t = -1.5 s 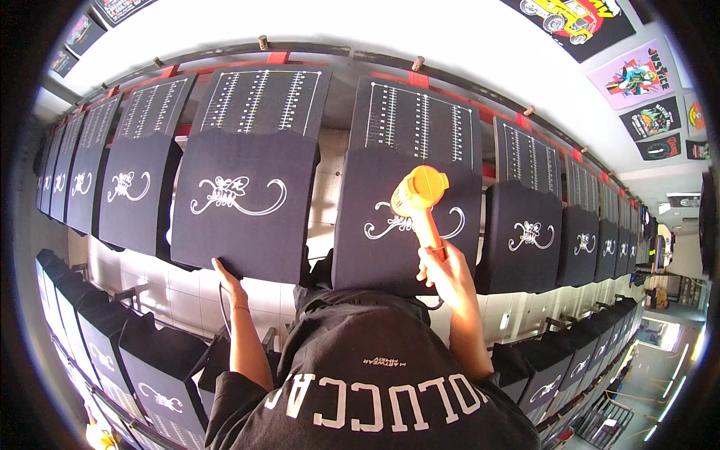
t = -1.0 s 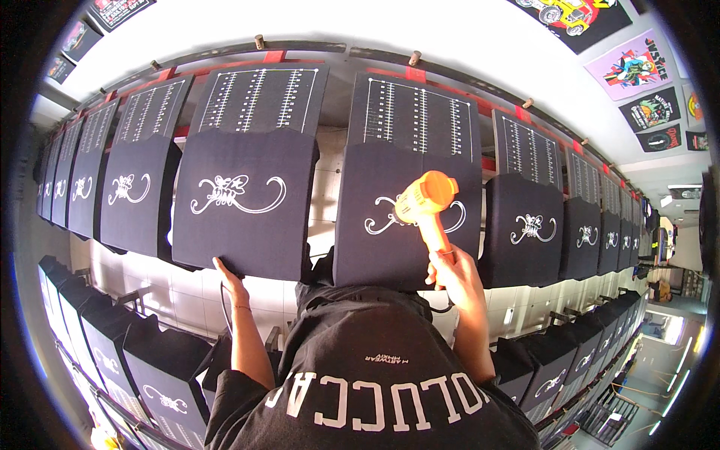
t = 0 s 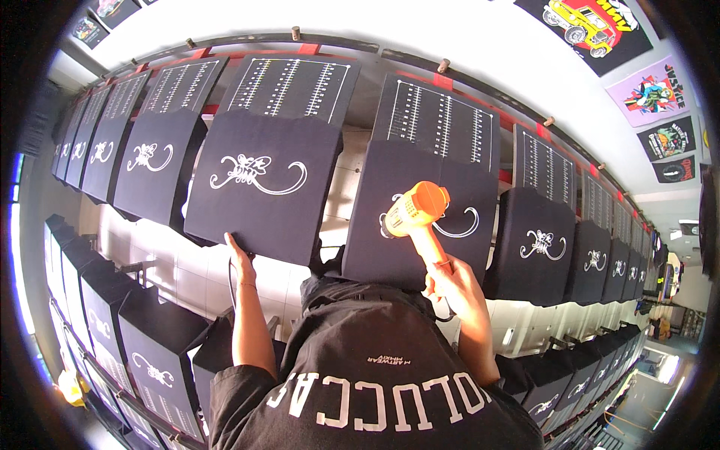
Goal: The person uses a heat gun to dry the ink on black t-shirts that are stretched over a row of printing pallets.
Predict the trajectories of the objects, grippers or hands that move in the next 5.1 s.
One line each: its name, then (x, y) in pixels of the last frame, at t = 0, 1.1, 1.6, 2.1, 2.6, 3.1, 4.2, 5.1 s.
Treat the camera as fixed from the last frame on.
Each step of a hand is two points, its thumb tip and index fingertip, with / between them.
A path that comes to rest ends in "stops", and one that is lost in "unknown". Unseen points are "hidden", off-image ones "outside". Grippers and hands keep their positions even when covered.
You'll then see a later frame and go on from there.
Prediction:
orange heat gun: (419, 214) (294, 150) (279, 137) (292, 139) (295, 157) (273, 174) (249, 143) (226, 136)
black power cord: (231, 276) (127, 257) (158, 233) (135, 234) stops
left hand: (227, 234)/(237, 232) (111, 258)/(116, 258) (144, 224)/(152, 226) (134, 211)/(141, 210) (133, 211)/(136, 210) (133, 213)/(136, 211) (137, 215)/(140, 218) (134, 212)/(137, 213)
right hand: (429, 265)/(425, 265) (284, 195)/(291, 204) (266, 179)/(275, 190) (274, 184)/(279, 193) (276, 201)/(281, 211) (255, 222)/(261, 230) (234, 189)/(243, 197) (215, 176)/(227, 180)

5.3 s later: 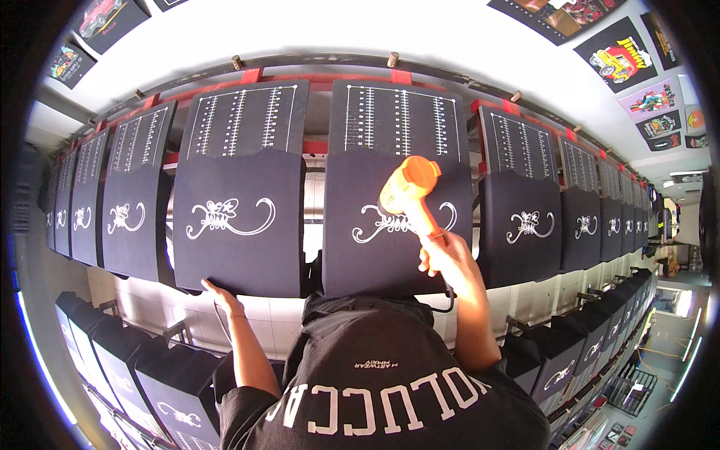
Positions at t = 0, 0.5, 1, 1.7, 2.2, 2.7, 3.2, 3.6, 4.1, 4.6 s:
orange heat gun: (409, 191) (434, 214) (414, 213) (384, 192) (400, 216) (380, 228) (397, 212) (349, 204) (195, 217) (241, 186)
black power cord: (216, 308) (217, 309) (217, 310) (218, 311) (219, 312) (219, 309) (221, 306) (163, 323) (136, 316) (143, 293)
left hand: (203, 280)/(207, 276) (205, 279)/(211, 273) (206, 280)/(211, 275) (206, 279)/(212, 275) (206, 280)/(214, 274) (206, 278)/(215, 273) (198, 297)/(212, 301) (149, 322)/(153, 317) (124, 316)/(126, 311) (132, 292)/(133, 289)
right hand: (423, 238)/(420, 238) (437, 263)/(434, 264) (421, 265)/(419, 267) (398, 240)/(395, 241) (412, 267)/(410, 268) (396, 280)/(395, 278) (409, 264)/(409, 260) (357, 264)/(360, 262) (198, 268)/(212, 265) (240, 234)/(251, 238)

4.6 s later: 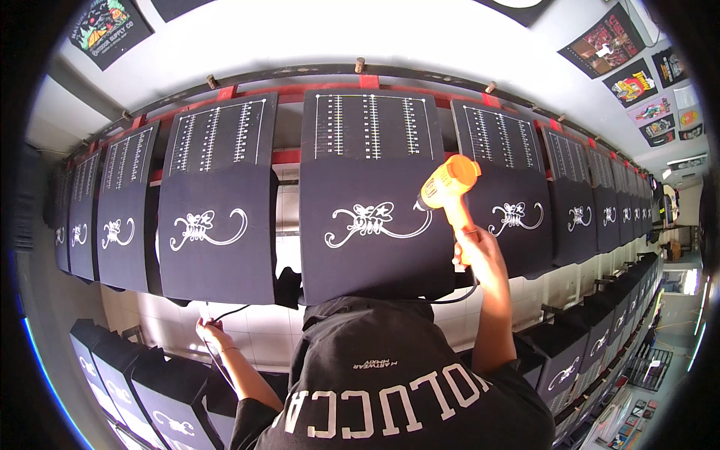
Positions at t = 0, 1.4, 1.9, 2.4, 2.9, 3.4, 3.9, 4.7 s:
orange heat gun: (450, 188) (448, 190) (460, 205) (446, 220) (425, 220) (396, 212) (376, 206) (407, 187)
black power cord: (216, 321) (222, 328) (220, 328) (220, 329) (220, 312) (193, 309) (155, 324) (154, 314)
left hand: (201, 321)/(201, 316) (211, 296)/(223, 304) (211, 296)/(222, 299) (211, 296)/(224, 306) (199, 301)/(212, 310) (171, 308)/(182, 307) (139, 326)/(145, 319) (133, 315)/(138, 312)
right hand: (459, 231)/(457, 235) (451, 235)/(449, 238) (463, 248)/(460, 252) (455, 268)/(452, 271) (433, 269)/(430, 272) (409, 262)/(408, 263) (388, 257)/(389, 255) (409, 233)/(410, 238)

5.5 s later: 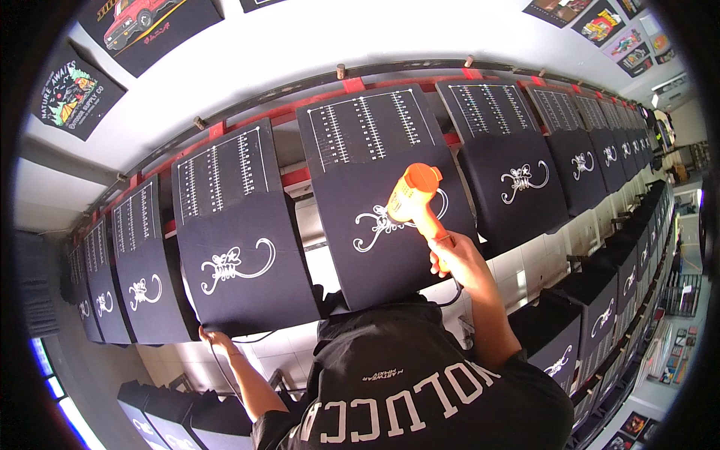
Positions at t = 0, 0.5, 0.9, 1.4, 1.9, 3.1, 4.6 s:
orange heat gun: (414, 197) (377, 200) (366, 206) (405, 206) (403, 214) (363, 232) (232, 238)
left hand: (201, 329)/(198, 326) (197, 326)/(196, 325) (200, 325)/(197, 327) (202, 326)/(196, 326) (201, 326)/(196, 326) (205, 336)/(203, 337) (202, 348)/(206, 345)
right hand: (429, 241)/(428, 246) (389, 244)/(390, 247) (381, 253)/(382, 253) (417, 252)/(419, 254) (415, 262)/(416, 263) (385, 281)/(387, 279) (239, 280)/(249, 282)

